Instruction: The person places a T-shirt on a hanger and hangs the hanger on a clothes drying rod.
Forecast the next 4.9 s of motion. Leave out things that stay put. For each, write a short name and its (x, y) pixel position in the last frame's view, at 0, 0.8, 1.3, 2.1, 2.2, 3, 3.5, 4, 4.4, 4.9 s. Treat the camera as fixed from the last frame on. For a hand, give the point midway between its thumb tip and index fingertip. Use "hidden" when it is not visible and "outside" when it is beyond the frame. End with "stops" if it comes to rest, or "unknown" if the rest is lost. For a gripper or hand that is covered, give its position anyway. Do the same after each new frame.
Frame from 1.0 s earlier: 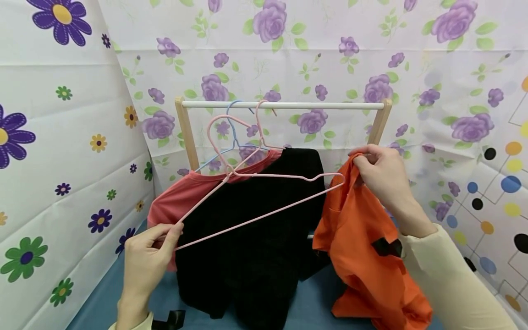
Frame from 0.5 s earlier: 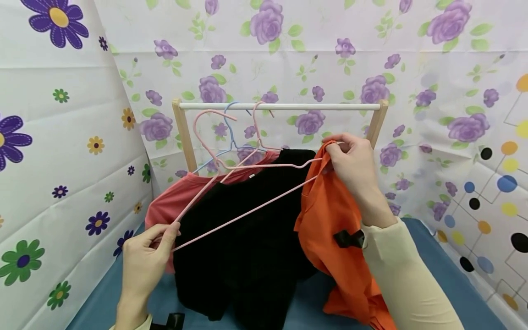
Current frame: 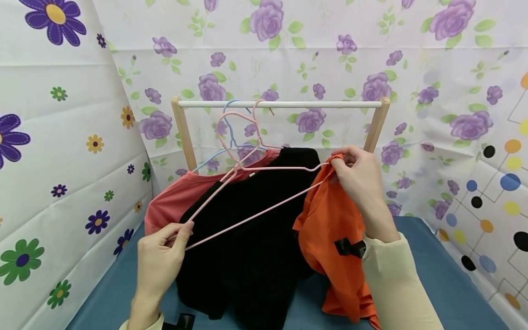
pink plastic hanger: (244, 177) (265, 188) (270, 192) (269, 197) (268, 197) (256, 194) (253, 193) (248, 194) (247, 194) (250, 199)
orange T-shirt: (334, 237) (340, 257) (340, 261) (340, 264) stops
left hand: (193, 227) (208, 231) (211, 234) (208, 236) (208, 236) (197, 234) (194, 235) stops
right hand: (326, 157) (342, 191) (351, 204) (355, 214) (356, 215) (359, 216) (360, 215) (359, 215) (359, 213) (351, 213)

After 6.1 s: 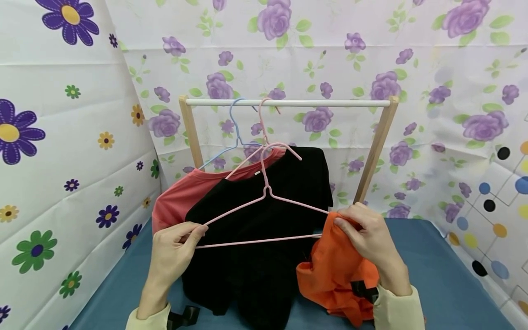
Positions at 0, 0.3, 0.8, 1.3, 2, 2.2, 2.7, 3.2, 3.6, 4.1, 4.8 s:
pink plastic hanger: (267, 196) (270, 199) (278, 203) (285, 206) (297, 210) (299, 209) (305, 211) (313, 216) (325, 211) (343, 205) (350, 204)
orange T-shirt: (337, 270) (335, 270) (337, 272) (340, 272) (342, 272) (341, 272) (340, 274) (342, 276) (343, 274) (349, 269) (349, 265)
left hand: (205, 229) (207, 230) (213, 232) (220, 234) (231, 236) (233, 237) (239, 237) (249, 241) (245, 232) (229, 215) (295, 234)
right hand: (329, 220) (328, 220) (322, 221) (317, 220) (312, 219) (310, 214) (307, 215) (312, 223) (323, 218) (342, 212) (346, 209)

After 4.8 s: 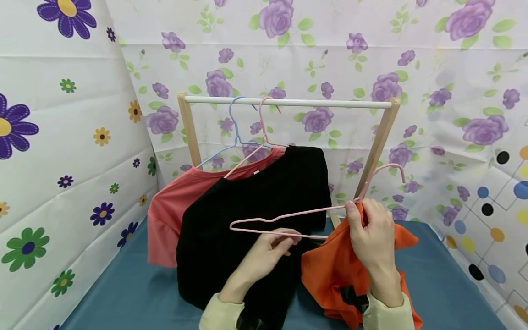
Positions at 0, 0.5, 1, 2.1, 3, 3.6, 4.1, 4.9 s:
pink plastic hanger: (350, 205) (349, 204) (350, 203) (362, 204) (377, 203) (380, 206) (375, 207) (369, 208)
orange T-shirt: (348, 268) (347, 268) (347, 269) (345, 264) (344, 260) (341, 261) (337, 261) (336, 262)
left hand: (293, 235) (322, 242) (322, 254) (290, 257) (274, 236) (261, 234) (257, 232) (272, 226)
right hand: (346, 211) (344, 211) (343, 212) (358, 211) (371, 213) (370, 213) (363, 216) (360, 218)

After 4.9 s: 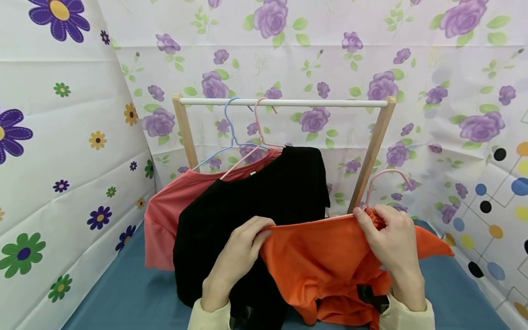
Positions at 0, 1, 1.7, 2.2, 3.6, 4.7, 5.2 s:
pink plastic hanger: (366, 207) (352, 206) (336, 212) (321, 215) (308, 216) (301, 207) (301, 205)
orange T-shirt: (334, 262) (334, 262) (324, 266) (314, 269) (309, 268) (307, 261) (305, 264)
left hand: (270, 227) (273, 234) (285, 235) (284, 235) (271, 231) (255, 226) (255, 228)
right hand: (357, 217) (343, 214) (331, 220) (316, 223) (330, 222) (349, 221) (345, 228)

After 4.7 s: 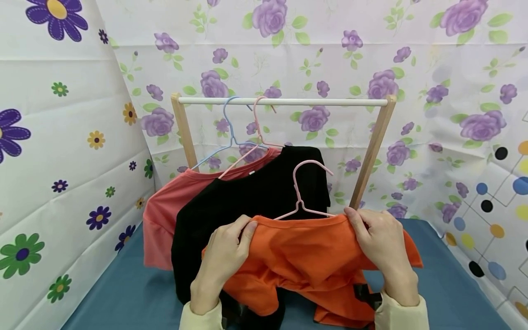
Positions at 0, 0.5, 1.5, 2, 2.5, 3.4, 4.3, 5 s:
pink plastic hanger: (300, 207) (300, 205) (293, 193) (290, 187) (276, 182) (263, 176) (258, 166) (275, 143)
orange T-shirt: (307, 261) (304, 264) (298, 262) (294, 259) (287, 257) (280, 253) (275, 245) (279, 228)
left hand: (254, 226) (254, 228) (242, 227) (230, 226) (218, 223) (208, 221) (204, 217) (221, 187)
right hand: (348, 221) (345, 227) (354, 223) (356, 218) (361, 213) (358, 197) (349, 197) (349, 196)

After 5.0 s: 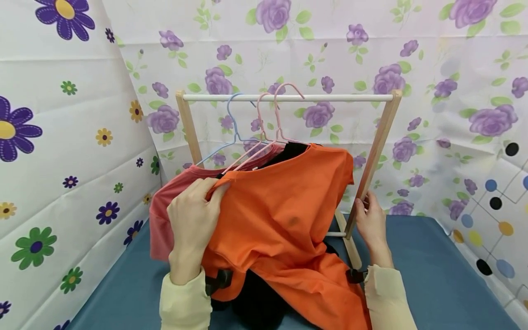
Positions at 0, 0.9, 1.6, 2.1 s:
pink plastic hanger: (279, 139) (302, 125) (300, 140) (296, 139)
orange T-shirt: (282, 225) (299, 214) (296, 223) (295, 224)
left hand: (225, 183) (249, 166) (251, 181) (248, 183)

